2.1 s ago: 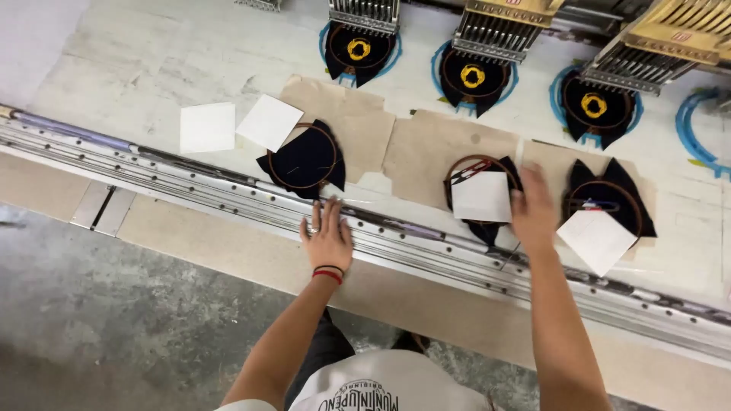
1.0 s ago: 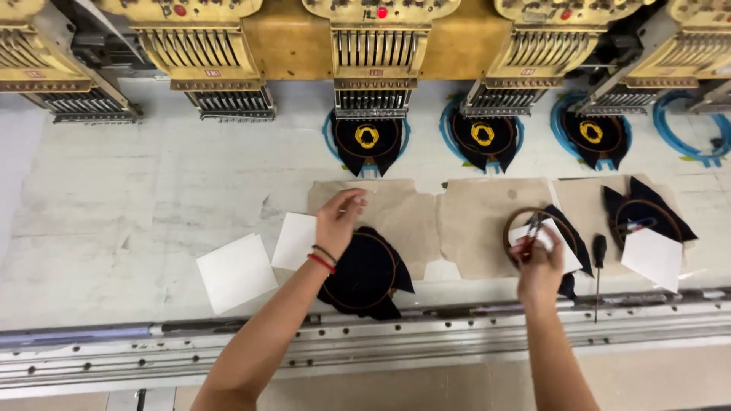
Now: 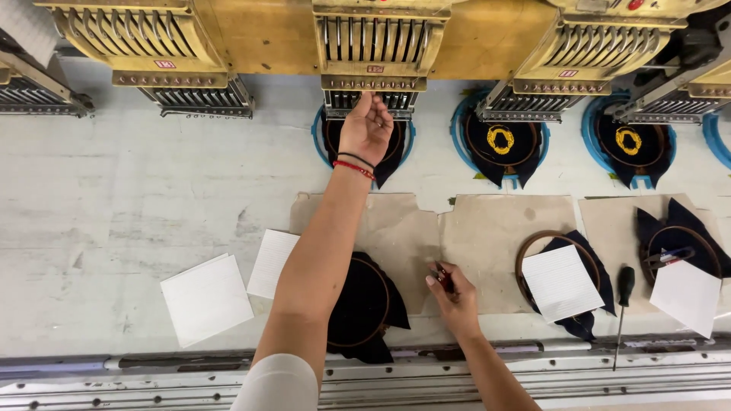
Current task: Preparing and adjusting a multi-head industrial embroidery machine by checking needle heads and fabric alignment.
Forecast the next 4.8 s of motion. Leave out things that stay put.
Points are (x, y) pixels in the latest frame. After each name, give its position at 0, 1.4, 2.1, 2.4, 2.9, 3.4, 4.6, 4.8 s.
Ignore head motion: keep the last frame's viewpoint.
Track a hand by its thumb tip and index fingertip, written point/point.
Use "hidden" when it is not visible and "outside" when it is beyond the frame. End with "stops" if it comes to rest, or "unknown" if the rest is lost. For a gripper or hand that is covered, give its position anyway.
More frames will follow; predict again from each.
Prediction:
red-handled thread snips: (442, 276) (384, 234) (387, 225) stops
yellow embroidery thread: hidden (366, 161) (380, 122) (377, 122) (372, 123) (366, 150) hidden hidden
left hand: (366, 91)/(375, 91) (365, 205)/(369, 203) (370, 127)/(377, 128) (366, 124)/(371, 129) (367, 124)/(365, 131) (360, 154)/(366, 150) (360, 134)/(366, 128) (360, 135)/(368, 127)
right hand: (430, 279)/(430, 268) (380, 244)/(381, 216) (386, 113)/(386, 118) (384, 114)/(386, 117) (375, 117)/(378, 119) (370, 148)/(367, 149) (379, 136)/(375, 139) (378, 135)/(376, 139)

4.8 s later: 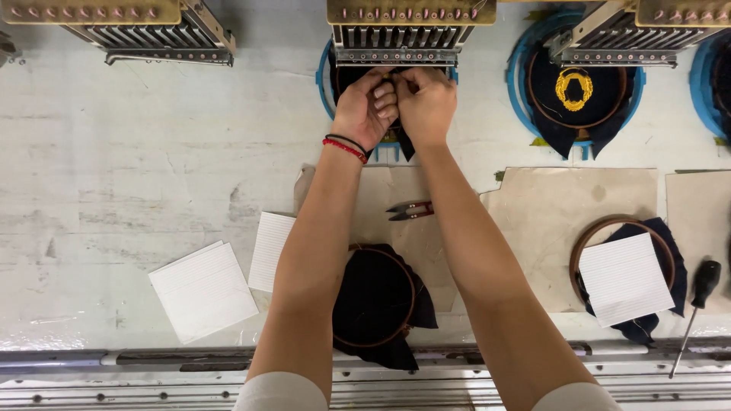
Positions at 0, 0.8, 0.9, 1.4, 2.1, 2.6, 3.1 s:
left hand: (380, 77)/(391, 66) (380, 76)/(392, 66) (381, 74)/(391, 67) (383, 72)/(388, 70) (389, 61)/(385, 75) (353, 82)/(349, 83) unknown
right hand: (403, 78)/(401, 84) (403, 76)/(400, 83) (402, 75)/(400, 82) (402, 73)/(400, 81) (402, 69)/(401, 76) (419, 145)/(409, 128) (410, 211)/(407, 186)

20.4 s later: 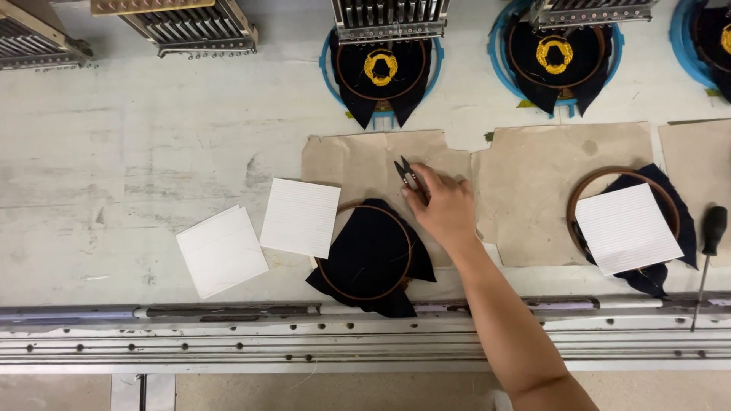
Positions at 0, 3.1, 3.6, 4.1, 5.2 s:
red-handled thread snips: (411, 179) (406, 179) (454, 173) outside outside
right hand: (407, 191)/(411, 165) (406, 186)/(408, 178) (463, 185)/(462, 179) outside outside

